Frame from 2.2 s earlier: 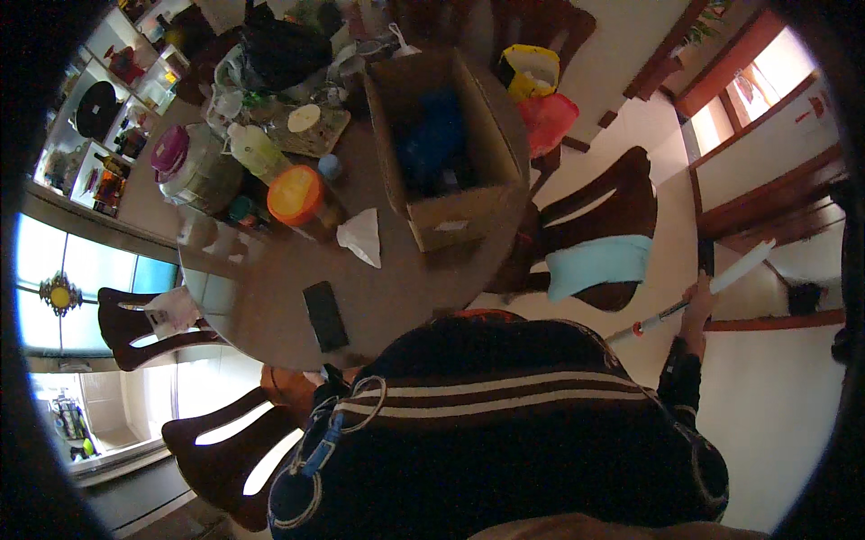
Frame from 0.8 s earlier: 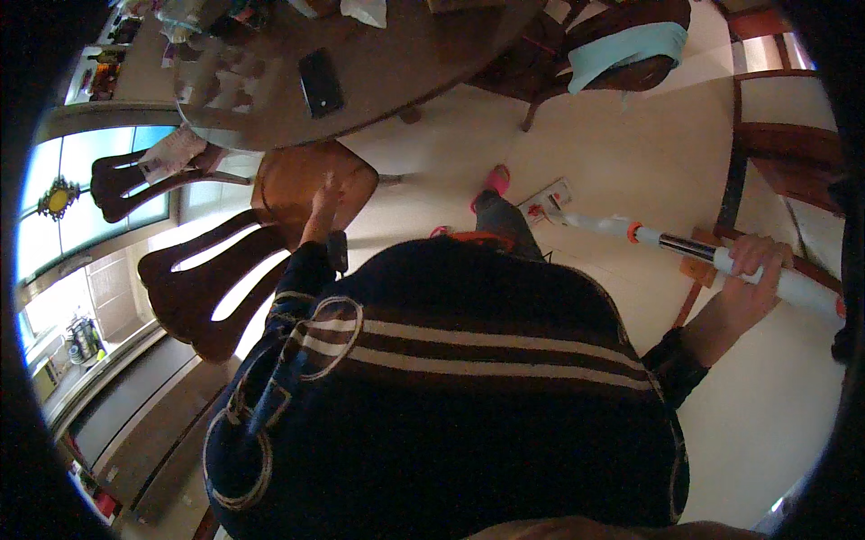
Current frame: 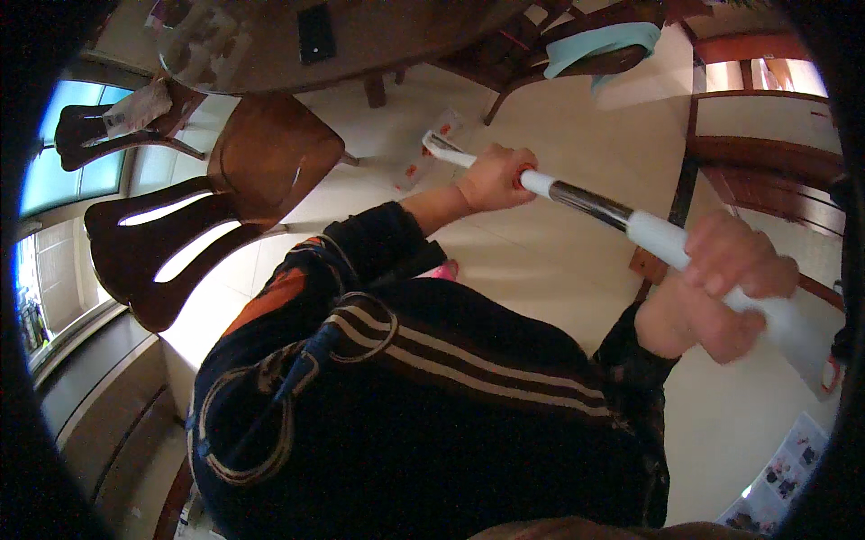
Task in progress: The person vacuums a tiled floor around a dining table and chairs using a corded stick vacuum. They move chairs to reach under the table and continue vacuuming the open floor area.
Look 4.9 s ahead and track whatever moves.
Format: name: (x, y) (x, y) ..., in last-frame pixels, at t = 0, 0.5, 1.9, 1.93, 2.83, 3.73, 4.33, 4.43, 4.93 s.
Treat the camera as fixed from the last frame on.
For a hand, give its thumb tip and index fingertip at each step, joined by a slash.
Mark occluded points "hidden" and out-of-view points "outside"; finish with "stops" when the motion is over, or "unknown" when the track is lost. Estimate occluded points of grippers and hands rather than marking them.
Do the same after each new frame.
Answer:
flat mop with white and chrome handle: (538, 182) (536, 177) (504, 285) (496, 280) (433, 254) (512, 303) (436, 466) (421, 488) (372, 466)
left hand: (534, 191)/(532, 174) (517, 163)/(517, 156) (506, 253)/(511, 245) (497, 245)/(502, 238) (449, 227)/(454, 219) (527, 281)/(534, 274) (447, 429)/(451, 427) (428, 457)/(431, 453) (371, 451)/(373, 439)
right hand: (758, 335)/(752, 294) (643, 293)/(643, 302) (691, 455)/(665, 460) (685, 448)/(659, 452) (545, 458)/(542, 455) (543, 513)/(553, 494) outside outside outside

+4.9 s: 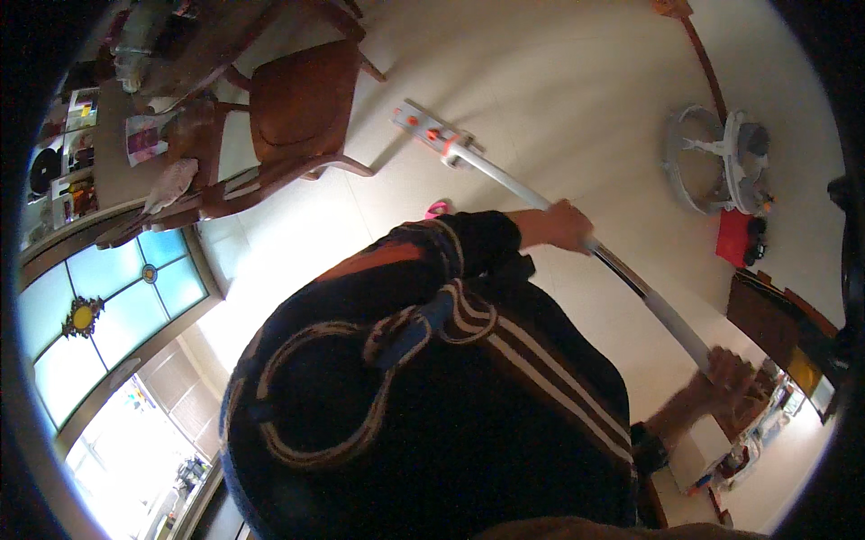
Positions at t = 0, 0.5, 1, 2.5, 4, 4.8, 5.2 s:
flat mop with white and chrome handle: (595, 247) (437, 141) (456, 146) (492, 81) (538, 140) (564, 450) (557, 448)
wooden dining chair with slatted back: (268, 162) (268, 162) (268, 162) (286, 117) (264, 66) stops
left hand: (583, 256)/(576, 241) (441, 147)/(441, 142) (478, 137)/(463, 143) (250, 138)/(226, 131) (522, 143)/(510, 137) (544, 432)/(547, 430) (543, 431)/(544, 424)
right hand: (749, 372)/(732, 386) (611, 179)/(600, 209) (675, 267)/(676, 235) (831, 244)/(808, 229) (630, 289)/(624, 290) outside outside

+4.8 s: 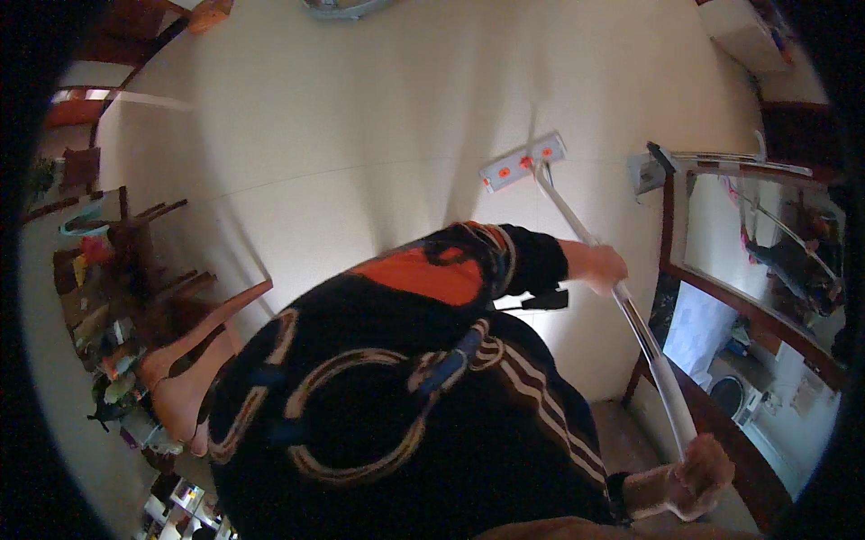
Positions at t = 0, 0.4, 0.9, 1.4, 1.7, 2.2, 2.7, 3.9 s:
flat mop with white and chrome handle: (622, 293) (583, 321) (378, 268) (726, 302) (775, 342) (785, 356) (743, 378) (766, 357)
left hand: (607, 288)/(609, 283) (569, 313)/(565, 304) (362, 241)/(350, 229) (672, 273)/(671, 269) (753, 329)/(756, 326) (768, 343)/(768, 339) (708, 349)/(707, 344) (748, 338)/(748, 334)
right hand: (709, 488)/(710, 462) (754, 474)/(755, 456) (525, 355)/(524, 361) (800, 343)/(785, 352) (810, 402)/(802, 402) (814, 414)/(813, 409) (800, 392)/(799, 389) (770, 414)/(772, 413)

